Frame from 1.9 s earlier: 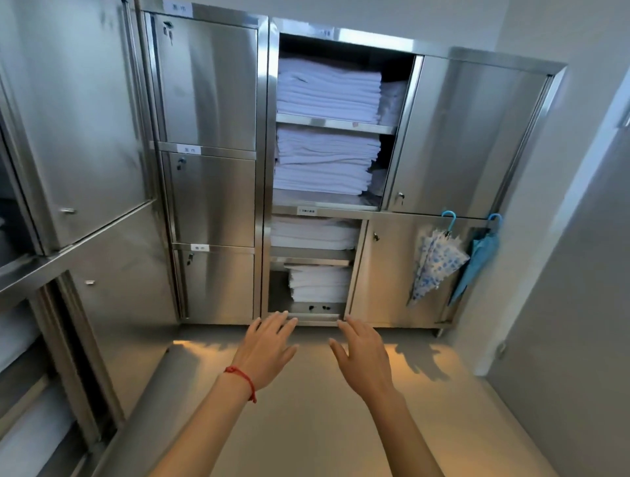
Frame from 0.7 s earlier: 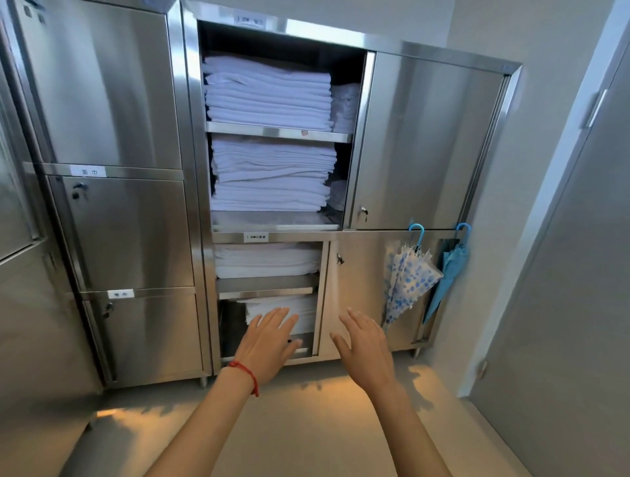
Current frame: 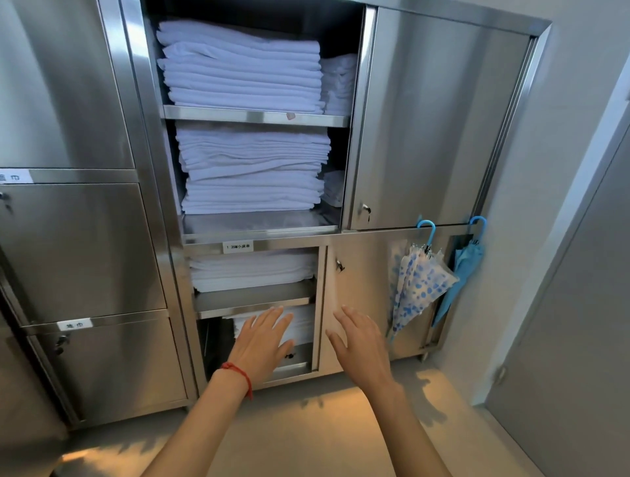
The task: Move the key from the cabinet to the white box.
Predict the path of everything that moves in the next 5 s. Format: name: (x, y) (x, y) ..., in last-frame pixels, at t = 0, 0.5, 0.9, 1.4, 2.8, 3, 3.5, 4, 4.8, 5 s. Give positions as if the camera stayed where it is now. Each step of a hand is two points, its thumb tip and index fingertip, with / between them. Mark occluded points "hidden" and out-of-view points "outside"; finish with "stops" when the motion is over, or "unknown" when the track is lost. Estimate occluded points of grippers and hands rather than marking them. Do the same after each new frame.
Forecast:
left hand: (295, 333)/(293, 304) (326, 274)/(321, 255) (329, 263)/(322, 247) (311, 260)/(305, 248) (287, 293)/(282, 284) (285, 309)/(280, 298) (280, 331)/(275, 319) (280, 358)/(277, 345) (275, 372)/(272, 361) (276, 372)/(272, 361)
right hand: (328, 326)/(332, 305) (347, 270)/(346, 257) (345, 260)/(343, 249) (326, 253)/(325, 244) (299, 289)/(299, 280) (295, 297)/(295, 289) (288, 324)/(290, 316) (285, 343)/(286, 335) (284, 366)/(285, 357) (284, 366)/(285, 357)

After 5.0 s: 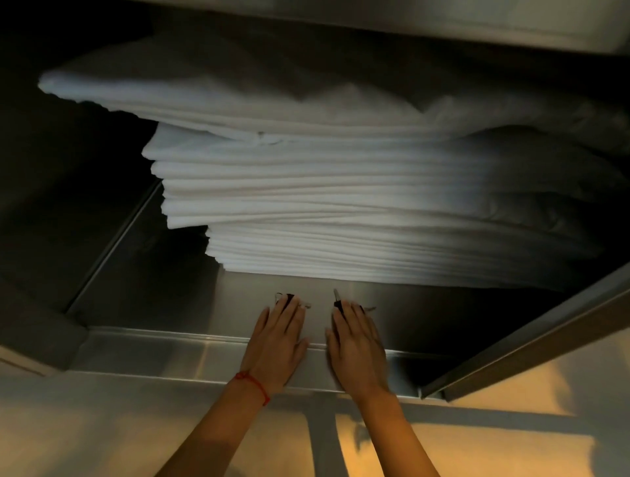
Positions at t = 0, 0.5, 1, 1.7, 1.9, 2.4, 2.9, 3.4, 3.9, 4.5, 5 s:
black-headed keys on a ring: (290, 299) (288, 306) (283, 316) (279, 322) (276, 326) (277, 343) hidden hidden hidden hidden hidden
black-headed keys on a ring: (341, 306) (340, 313) (331, 324) (315, 326) (308, 329) (301, 335) (294, 332) (282, 317) (256, 308) (100, 277) hidden
left hand: (301, 349)/(296, 313) (302, 341)/(292, 322) (288, 336)/(284, 327) (255, 370)/(266, 330) (251, 379)/(269, 336) (251, 381)/(268, 345) (251, 381)/(260, 344) (251, 350)/(255, 330) (198, 334)/(221, 321) (45, 454)/(48, 345) unknown
right hand: (332, 339)/(338, 314) (329, 330)/(333, 318) (323, 347)/(323, 331) (322, 357)/(314, 330) (313, 366)/(306, 335) (305, 362)/(301, 340) (302, 355)/(299, 331) (292, 325)/(290, 311) (273, 315)/(261, 300) (86, 289)/(156, 272) unknown

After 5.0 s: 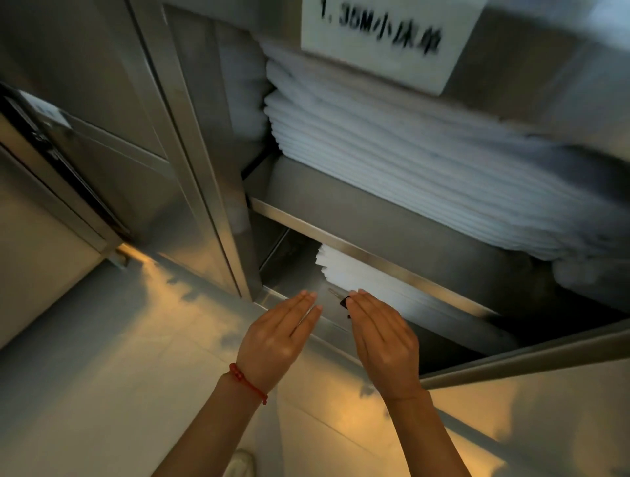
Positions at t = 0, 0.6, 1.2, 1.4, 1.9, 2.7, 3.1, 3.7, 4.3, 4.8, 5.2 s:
black-headed keys on a ring: (345, 302) (380, 193) outside outside hidden hidden hidden hidden hidden hidden hidden
left hand: (303, 335)/(316, 310) (323, 199)/(335, 193) (54, 14)/outside outside unknown
right hand: (349, 315)/(350, 299) (400, 208)/(384, 188) unknown

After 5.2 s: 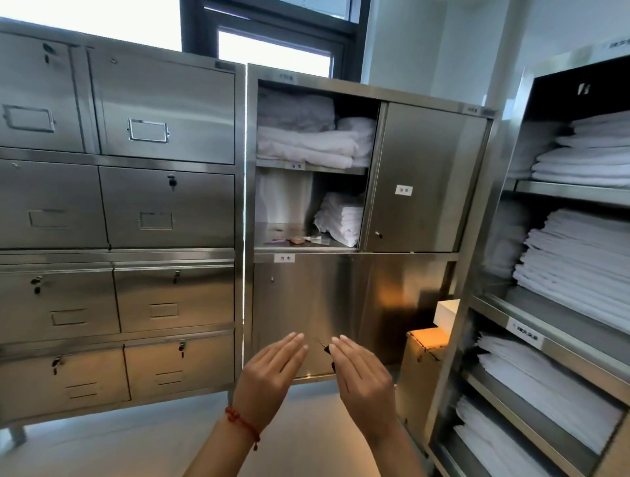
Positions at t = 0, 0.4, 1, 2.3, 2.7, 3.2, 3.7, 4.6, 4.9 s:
black-headed keys on a ring: (328, 350) (345, 315) (322, 275) (313, 235) (321, 229) (315, 227) (299, 227) hidden hidden
left hand: (297, 384)/(307, 355) (313, 346)/(323, 324) (300, 302)/(309, 284) (298, 251)/(303, 239) (306, 235)/(310, 230) (299, 243)/(304, 232) (287, 237)/(290, 230) (276, 251)/(278, 241) (276, 251)/(279, 242)
right hand: (332, 357)/(329, 345) (348, 319)/(344, 313) (323, 279)/(322, 276) (316, 241)/(314, 236) (325, 233)/(322, 230) (318, 232)/(316, 228) (301, 227)/(299, 225) (287, 239)/(284, 238) (285, 240)/(281, 239)

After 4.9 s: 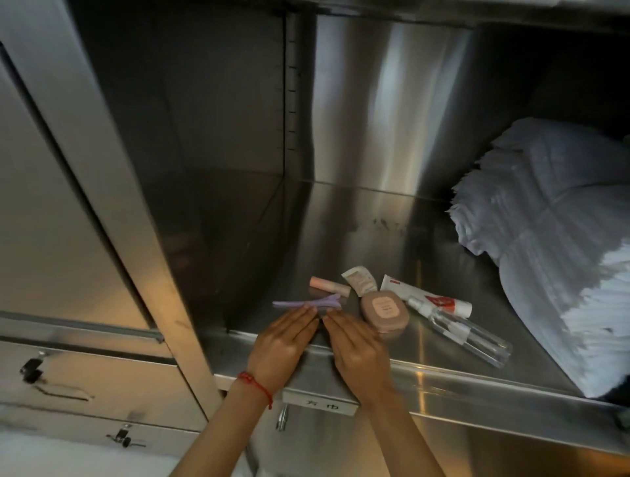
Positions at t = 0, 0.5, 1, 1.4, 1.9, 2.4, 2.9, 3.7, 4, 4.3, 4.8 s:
black-headed keys on a ring: hidden hidden hidden (323, 323) (342, 335) stops
pink compact case: (384, 312) (384, 312) (384, 312) (384, 312) (384, 312) (384, 312) (384, 312) (388, 313) (396, 323) (409, 337) (427, 350)
small clear spray bottle: (461, 331) (461, 331) (461, 331) (461, 331) (461, 331) (461, 331) (461, 331) (451, 325) (458, 333) (474, 347) (494, 369)
left hand: (303, 349)/(317, 322) (299, 351)/(317, 325) (303, 339)/(314, 316) (313, 328)/(317, 317) (335, 346)/(347, 319) (381, 356)/(392, 325) (393, 350)/(400, 317) (396, 349)/(403, 318) (404, 362)/(412, 332) (415, 382)/(425, 347) (435, 376)/(438, 357)
right hand: (335, 331)/(326, 317) (332, 344)/(322, 322) (324, 339)/(319, 321) (329, 327)/(324, 315) (362, 342)/(359, 322) (425, 350)/(429, 331) (445, 349)/(452, 324) (454, 355)/(454, 322) (466, 362)/(463, 330) (488, 375)/(476, 343) (506, 409)/(502, 371)

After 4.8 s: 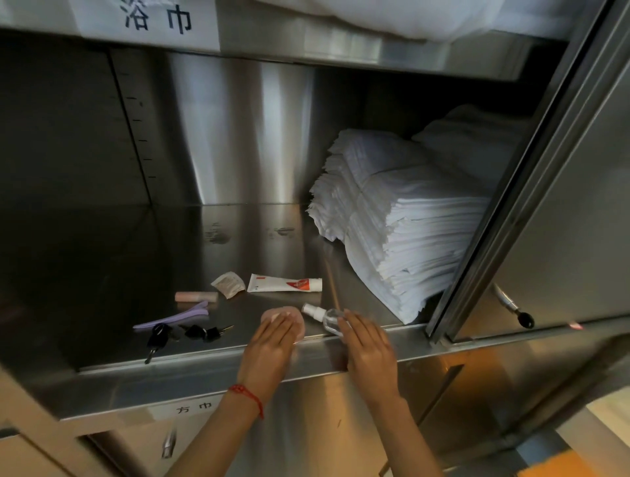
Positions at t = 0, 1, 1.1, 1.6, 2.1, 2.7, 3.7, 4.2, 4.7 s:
pink compact case: (282, 324) (282, 324) (283, 324) (303, 325) (367, 339) (544, 389) outside outside outside
small clear spray bottle: (339, 324) (337, 319) (339, 317) (358, 321) (425, 344) (609, 407) outside outside outside
left hand: (289, 342)/(295, 328) (279, 362)/(292, 329) (278, 359)/(293, 327) (302, 338)/(316, 324) (364, 350)/(381, 336) (542, 402)/(553, 389) outside outside outside
right hand: (353, 352)/(342, 322) (351, 348)/(342, 317) (353, 347)/(343, 314) (364, 345)/(363, 319) (437, 359)/(434, 336) (616, 439)/(614, 399) outside outside outside

